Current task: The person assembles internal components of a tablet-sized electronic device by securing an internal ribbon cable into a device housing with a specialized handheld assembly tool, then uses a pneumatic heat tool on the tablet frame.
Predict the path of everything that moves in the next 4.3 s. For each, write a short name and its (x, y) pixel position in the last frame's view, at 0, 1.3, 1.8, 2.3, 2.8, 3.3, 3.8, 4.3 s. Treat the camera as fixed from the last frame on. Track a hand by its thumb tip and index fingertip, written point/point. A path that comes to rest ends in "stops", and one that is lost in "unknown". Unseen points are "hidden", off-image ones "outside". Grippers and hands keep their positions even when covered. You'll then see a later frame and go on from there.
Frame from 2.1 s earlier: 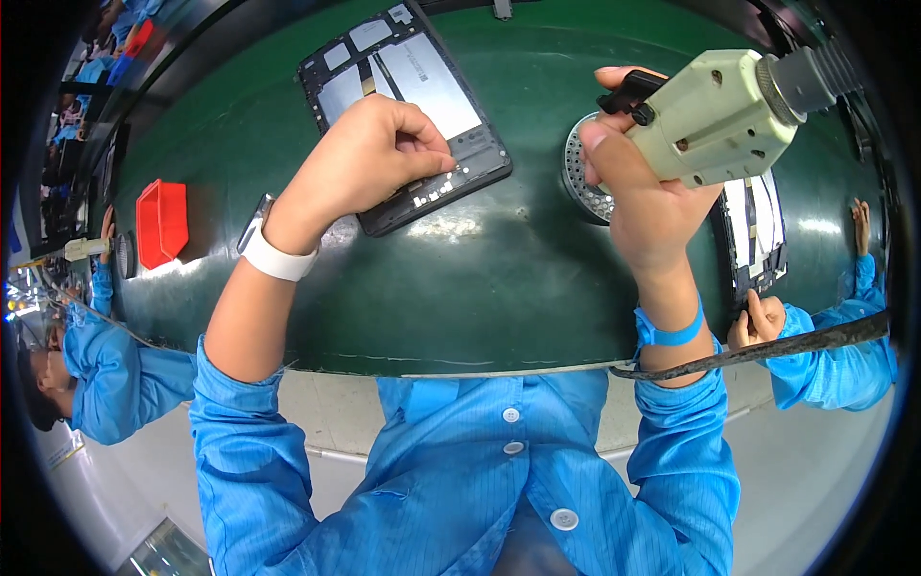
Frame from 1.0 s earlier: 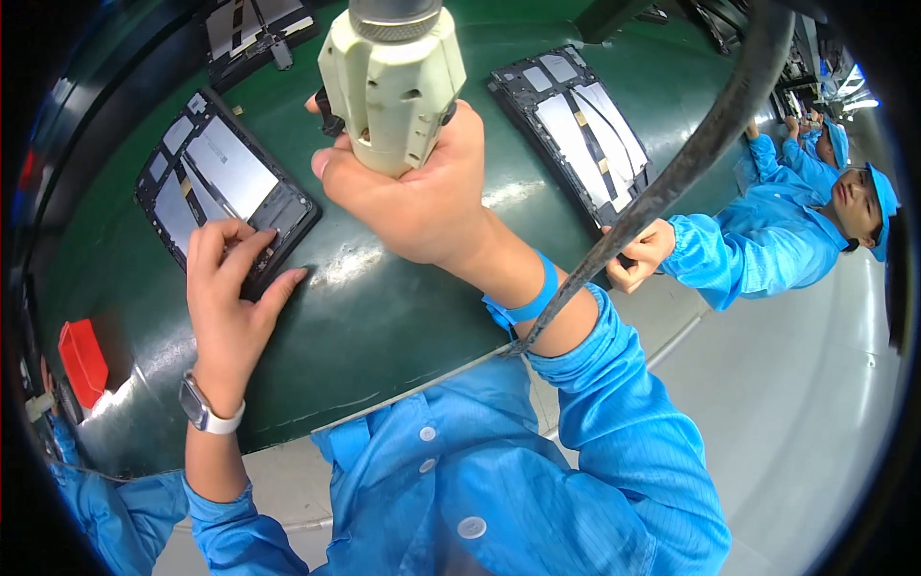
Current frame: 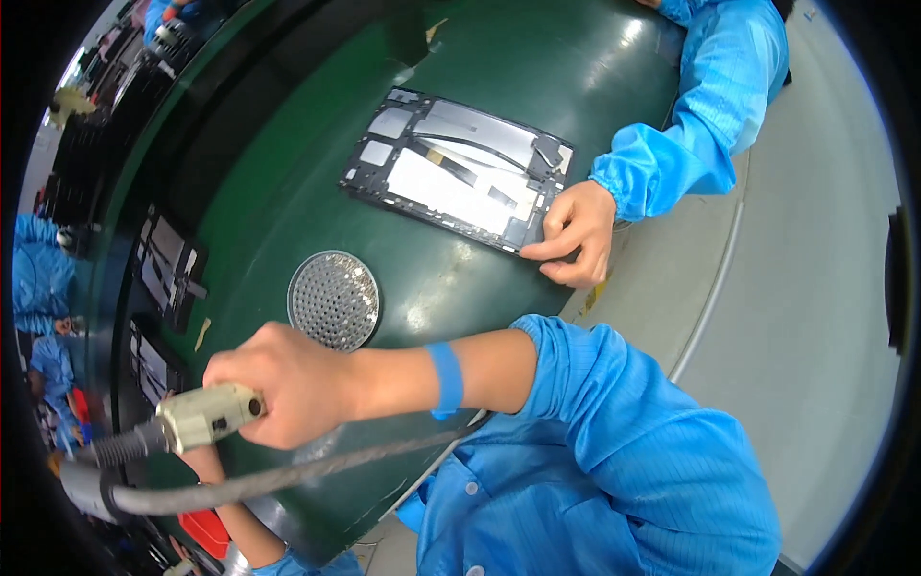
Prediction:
pale green electric screwdriver: (209, 416) (235, 492) (243, 338) (259, 322) (262, 323) (262, 329) (220, 367) (180, 405)
open tablet housing: (154, 366) (135, 367) (131, 388) stops
open tablet housing: (168, 266) (168, 266) (140, 297) (120, 298) (113, 301) (108, 312) (141, 292) (132, 308)
left hand: (189, 411)/(174, 395) (175, 363)/(173, 358) (185, 331)/(158, 335) (180, 320)/(165, 313) (186, 324)/(169, 317) (186, 330)/(168, 326) (189, 336)/(181, 332) (162, 348)/(162, 339)
right hand: (246, 414)/(221, 393) (259, 487)/(222, 455) (225, 387)/(219, 348) (251, 369)/(228, 344) (255, 369)/(231, 347) (256, 374)/(231, 352) (240, 387)/(210, 349) (216, 412)/(199, 387)

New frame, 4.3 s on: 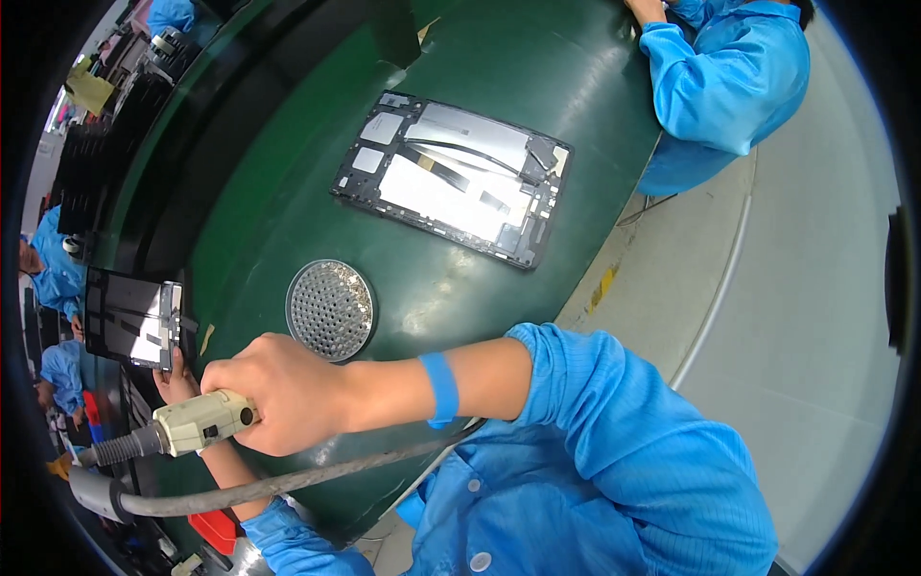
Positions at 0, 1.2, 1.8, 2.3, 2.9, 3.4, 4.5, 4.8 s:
pale green electric screwdriver: (204, 420) (200, 434) (226, 421) (359, 232) (353, 218) (351, 201) (308, 282) (266, 341)
open tablet housing: (134, 318) (149, 300) (162, 335) (219, 450) (239, 462) (241, 416) (241, 400) (258, 424)
left hand: (164, 350)/(162, 341) (146, 325)/(150, 323) (195, 398)/(174, 380) (251, 515)/(200, 448) (258, 519)/(206, 448) (271, 469)/(233, 440) (346, 480)/(254, 448) (334, 474)/(273, 451)
right hand: (240, 423)/(221, 401) (242, 421)/(223, 399) (236, 414)/(211, 380) (277, 377)/(251, 341) (273, 373)/(243, 338) (263, 364)/(238, 323) (249, 392)/(220, 371) (230, 412)/(203, 393)

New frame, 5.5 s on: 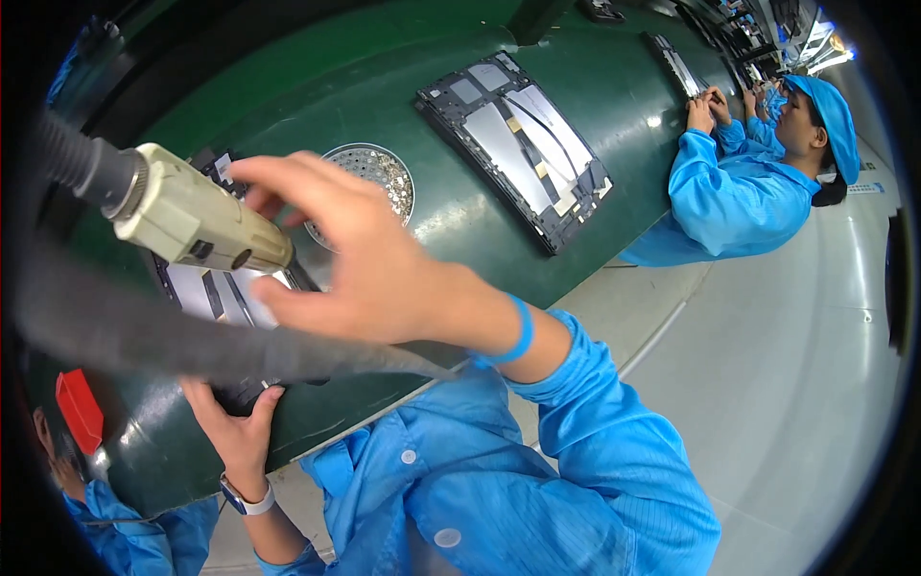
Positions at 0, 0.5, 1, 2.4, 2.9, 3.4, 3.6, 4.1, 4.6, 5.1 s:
pale green electric screwdriver: (194, 216) (211, 180) stops
open tablet housing: (227, 292) (229, 288) (243, 300) (230, 287) (228, 290) (222, 287) (218, 287) (278, 254) stops
open tablet housing: (514, 150) (514, 150) (514, 150) (514, 150) (514, 150) (514, 150) (514, 150) (514, 150) (538, 171) (546, 178)
left hand: (271, 387)/(219, 370) (260, 390)/(213, 368) (270, 386)/(218, 372) (254, 385)/(213, 369) (257, 394)/(210, 378) (249, 407)/(202, 391) (247, 411)/(197, 390) (250, 399)/(214, 372) (493, 224)/(479, 211) (501, 229)/(496, 227)
right hand: (263, 278)/(250, 188) (552, 229)/(560, 225) (551, 236)/(561, 233) (543, 232)/(552, 229) (558, 223)/(564, 219) (557, 249)/(562, 234) (558, 248)/(564, 235) (562, 237)/(570, 227) (576, 195)/(594, 171) (575, 196)/(594, 172)

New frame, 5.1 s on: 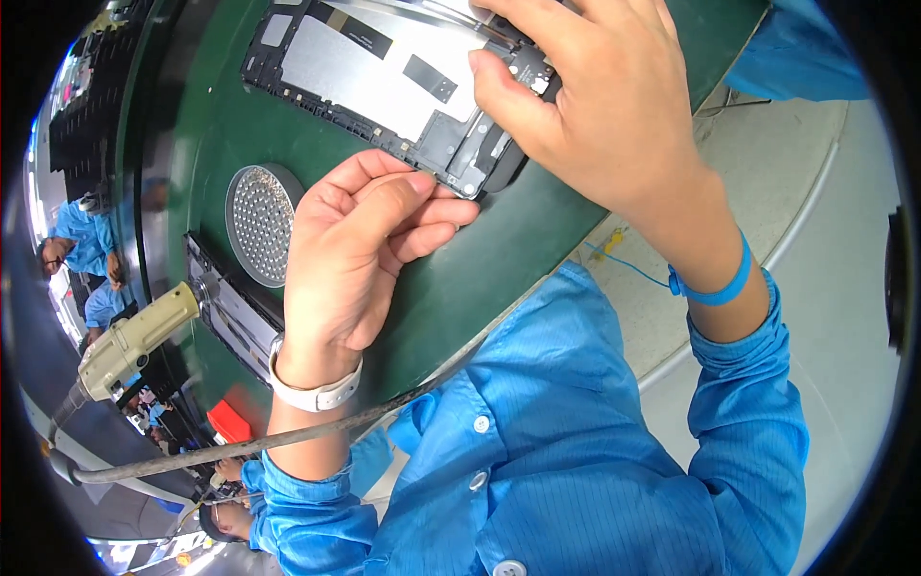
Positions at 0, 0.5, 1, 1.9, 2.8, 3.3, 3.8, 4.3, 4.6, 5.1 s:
pale green electric screwdriver: (137, 343) (137, 343) (137, 343) (137, 343) (137, 343) (137, 343) (137, 343) (132, 301) (138, 262) (129, 213)
open tablet housing: (235, 314) (235, 314) (235, 314) (235, 314) (235, 314) (235, 314) (283, 295) (277, 288) stops
open tablet housing: (400, 75) (399, 81) (413, 91) (383, 74) (402, 50) (401, 46) (386, 90) stops
left hand: (412, 176)/(414, 170) (404, 173)/(407, 172) (403, 168)/(420, 175) (353, 171)/(378, 165) (423, 267)/(425, 222) (324, 411)/(323, 388) (216, 327)/(209, 317) (210, 315)/(204, 307) (210, 314)/(205, 304) (203, 317)/(202, 311)
right hand: (490, 62)/outside (481, 72)/(484, 6) (490, 91)/(495, 22) (501, 38)/outside (526, 54)/outside (536, 37)/outside (220, 339)/(129, 249) (155, 301)/(136, 237) (156, 270)/(152, 188) (133, 210)/(139, 165)

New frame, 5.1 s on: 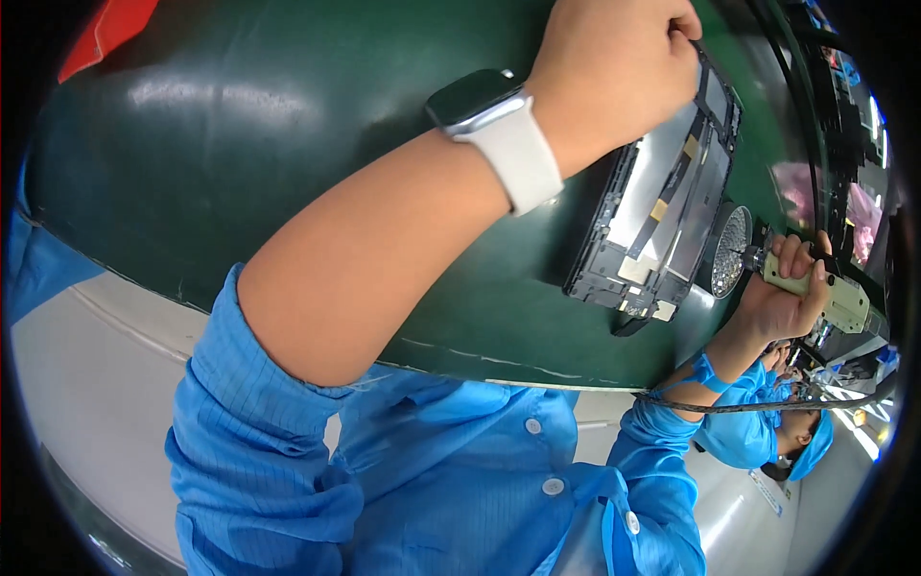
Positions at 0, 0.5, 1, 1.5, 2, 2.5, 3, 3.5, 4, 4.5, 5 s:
pale green electric screwdriver: (820, 291) (828, 291) (829, 294) (819, 285) (833, 302) (821, 301) (818, 296) (819, 305) (822, 314) (822, 322) (823, 344)
open tablet housing: (665, 194) (670, 210) (656, 197) (649, 195) (636, 183) (640, 195) (640, 194) (680, 220) (648, 193) (654, 197) (656, 157)
left hand: (657, 23)/(655, 17) (687, 24)/(690, 29) (680, 25)/(685, 31) (677, 20)/(678, 18) (671, 39)/(666, 36) (633, 47)/(636, 42) (626, 45)/(633, 40) (683, 111)/(703, 102) (607, 346)/(624, 336) (620, 333)/(642, 328) (634, 289)/(655, 284)
right hand: (821, 271)/(818, 225) (829, 271)/(828, 229) (828, 273)/(825, 226) (837, 273)/(831, 229) (832, 277)/(830, 237) (801, 264)/(801, 243) (798, 260)/(797, 234) (800, 264)/(802, 239) (800, 270)/(805, 260) (804, 277)/(810, 249) (802, 305)/(810, 263)

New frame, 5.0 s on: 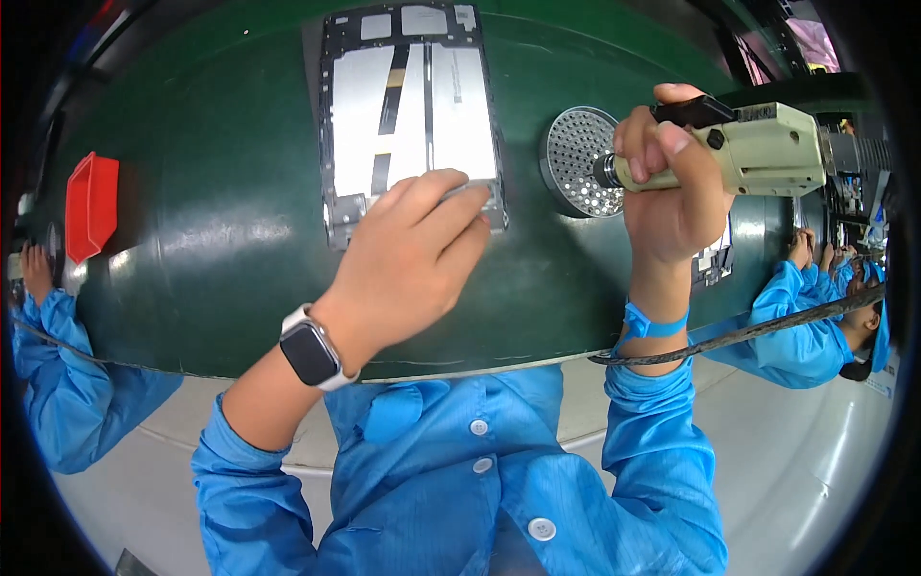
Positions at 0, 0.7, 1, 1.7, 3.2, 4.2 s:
pale green electric screwdriver: (737, 151) (682, 168) (678, 162) (672, 160) (720, 118) (656, 158)
left hand: (469, 241)/(478, 225) (460, 246)/(472, 218) (455, 243)/(468, 217) (452, 246)/(466, 216) (457, 234)/(467, 215) (427, 176)/(437, 101)
right hand: (675, 132)/(652, 80) (585, 173)/(551, 106) (557, 178)/(542, 122) (551, 176)/(526, 114) (665, 99)/(657, 87) (553, 165)/(513, 97)

